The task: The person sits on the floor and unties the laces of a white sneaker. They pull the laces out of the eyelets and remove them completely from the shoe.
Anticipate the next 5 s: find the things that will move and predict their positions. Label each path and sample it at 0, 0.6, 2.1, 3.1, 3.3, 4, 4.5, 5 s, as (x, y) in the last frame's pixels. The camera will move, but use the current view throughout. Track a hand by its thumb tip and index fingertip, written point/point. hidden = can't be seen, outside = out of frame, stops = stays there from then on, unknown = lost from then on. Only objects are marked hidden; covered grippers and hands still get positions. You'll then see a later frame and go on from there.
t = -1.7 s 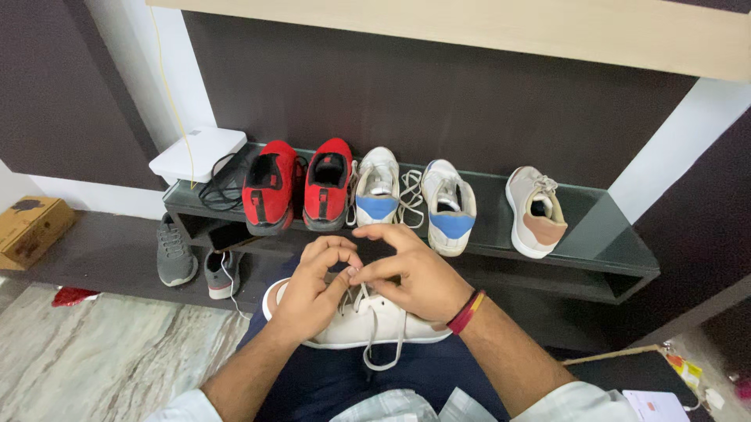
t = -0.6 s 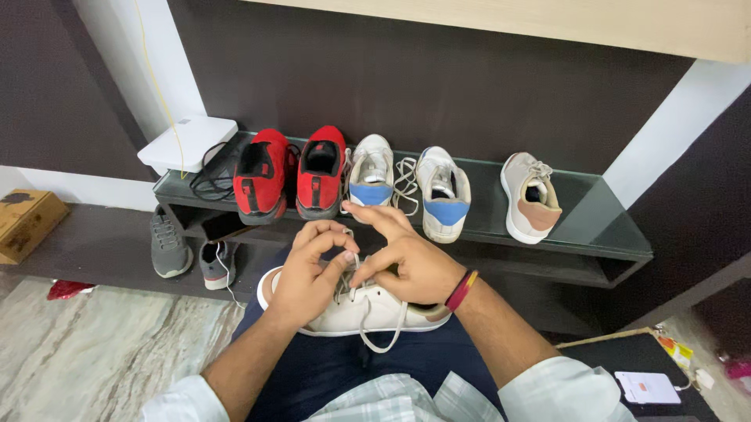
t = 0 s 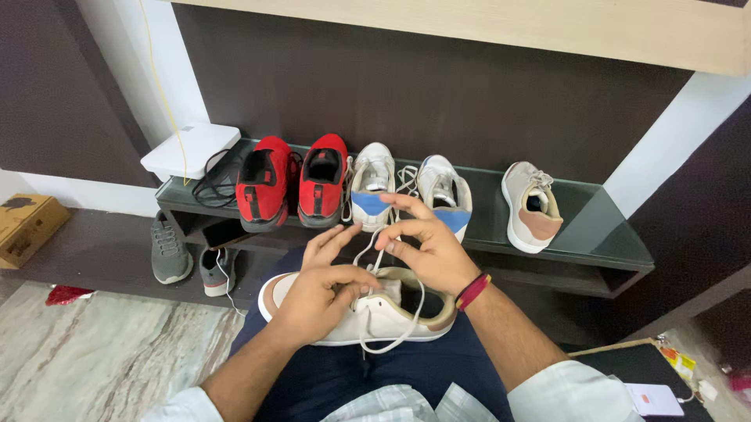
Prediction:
white shoelace: (372, 279) (357, 286) (364, 292) (359, 283) (363, 281) (366, 274) (364, 273) (359, 280)
left hand: (362, 291)/(377, 286) (354, 275)/(360, 264) (356, 288)/(371, 281) (355, 298)/(362, 288) (362, 316)/(362, 296) (364, 288)/(365, 290) (369, 281)/(364, 284) (354, 312)/(355, 298)
right hand: (383, 248)/(376, 246) (375, 282)/(372, 279) (382, 275)/(371, 268) (382, 272)/(375, 277) (378, 268)/(373, 267) (367, 314)/(371, 308) (371, 317)/(371, 300) (367, 314)/(376, 315)

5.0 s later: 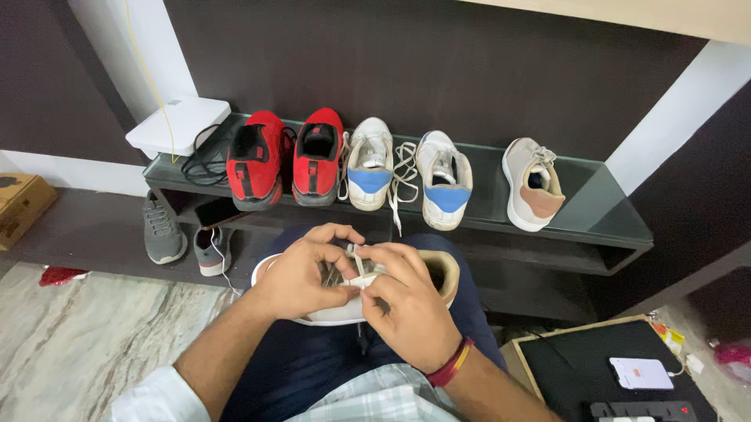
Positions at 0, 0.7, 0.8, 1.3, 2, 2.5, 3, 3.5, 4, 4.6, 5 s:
white shoelace: (356, 264) (356, 263) (355, 263) (357, 262) (357, 264) (355, 269) (354, 272) (351, 269) (358, 261) (354, 272) (344, 277)
left hand: (350, 297)/(351, 282) (346, 298)/(347, 290) (347, 298)/(349, 289) (360, 296)/(361, 282) (357, 295)/(357, 286) (354, 300)/(353, 289) (348, 274)/(353, 270) (337, 263)/(344, 257) (347, 274)/(352, 265) (359, 281)/(353, 275) (337, 270)/(340, 270)
right hand: (364, 299)/(373, 300) (361, 298)/(370, 299) (361, 297)/(371, 300) (369, 307)/(373, 302) (368, 303)/(369, 297) (366, 301)/(366, 303) (382, 271)/(365, 271) (373, 253)/(371, 255) (378, 227)/(379, 214) (371, 270)/(363, 263) (365, 271)/(365, 272)

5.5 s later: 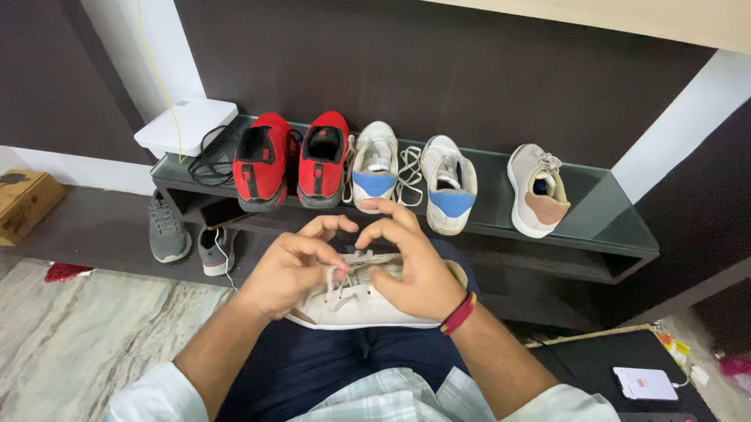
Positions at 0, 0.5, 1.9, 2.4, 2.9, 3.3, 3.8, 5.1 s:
white shoelace: (341, 282) (350, 299) (354, 314) (332, 305) (341, 327) (341, 325) (304, 318) (347, 310)
left hand: (343, 279)/(347, 270) (347, 279)/(358, 273) (350, 296)/(362, 264) (340, 273)/(346, 270) (352, 283)/(357, 273) (351, 283)/(358, 275) (313, 255)/(316, 227) (325, 254)/(333, 242)
right hand: (372, 274)/(365, 252) (350, 293)/(347, 281) (361, 287)/(355, 279) (367, 280)/(364, 272) (381, 275)/(362, 230) (376, 269)/(368, 262) (364, 272)/(348, 263) (356, 275)/(345, 276)

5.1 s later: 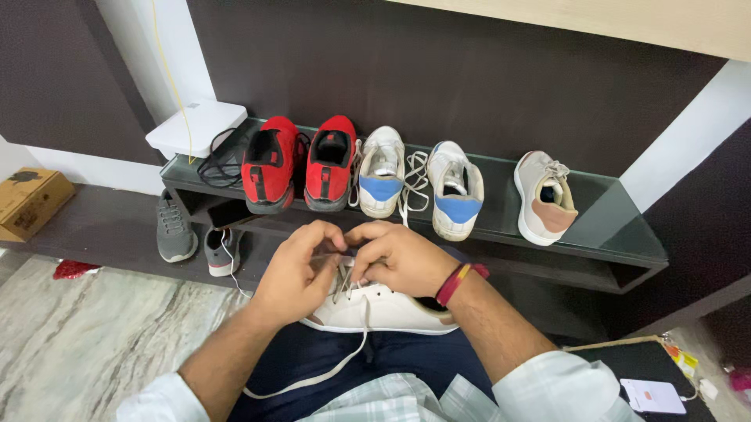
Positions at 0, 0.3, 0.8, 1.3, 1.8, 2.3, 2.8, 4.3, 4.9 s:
white shoelace: (356, 314) (352, 298) (359, 278) (369, 265) (355, 276) (369, 273) (356, 270) (360, 280) (363, 283)
left hand: (335, 258)/(344, 246) (349, 287)/(371, 277) (342, 223)/(339, 217) (374, 274)/(366, 265) (339, 218)/(336, 211) (357, 242)/(349, 232) (352, 251)/(353, 241) (354, 305)/(357, 289) (354, 310)/(357, 295)
right hand: (365, 279)/(354, 280) (373, 245)/(372, 242) (363, 272)/(361, 272) (390, 206)/(381, 210) (363, 265)/(360, 262) (389, 214)/(383, 211) (366, 272)/(368, 263) (360, 325)/(365, 292) (363, 317)/(363, 310)

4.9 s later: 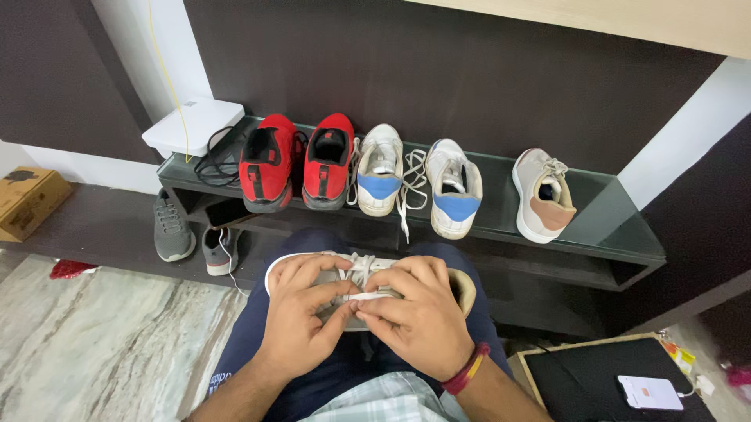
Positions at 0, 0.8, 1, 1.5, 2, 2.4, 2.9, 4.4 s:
white shoelace: (361, 281) (355, 281) (353, 280) (357, 283) (372, 254) (361, 263) (358, 272) (351, 303)
left hand: (352, 309)/(355, 293) (349, 314)/(353, 291) (354, 314)/(354, 293) (354, 312)/(354, 293) (343, 301)/(348, 281) (365, 286)/(350, 278) (348, 290)/(345, 280) (361, 275)/(364, 262)
right hand: (362, 316)/(361, 309) (359, 307)/(371, 299) (368, 293)/(361, 289) (370, 286)/(363, 288) (378, 222)/(377, 224) (377, 231)/(376, 223) (370, 267)/(367, 263) (370, 276)/(363, 252)

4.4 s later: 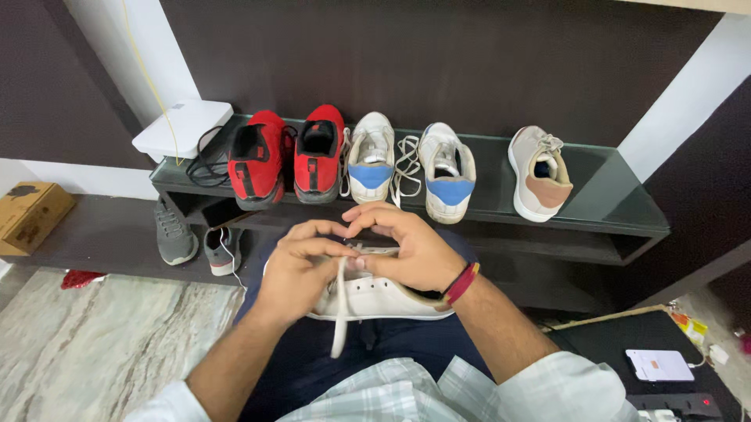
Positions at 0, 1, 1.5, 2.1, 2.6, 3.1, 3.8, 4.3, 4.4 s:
left hand: (352, 265)/(354, 252) (355, 269)/(354, 253) (342, 271)/(346, 246) (343, 273)/(350, 260) (340, 266)/(345, 255) (347, 263)/(354, 246) (319, 271)/(337, 256) (335, 274)/(345, 263) (332, 271)/(340, 261)
right hand: (357, 265)/(349, 242) (358, 266)/(349, 258) (357, 265)/(351, 258) (359, 263)/(347, 247) (360, 255)/(354, 238) (347, 269)/(348, 258) (362, 263)/(352, 259) (364, 243)/(358, 244) (360, 249)/(355, 248)

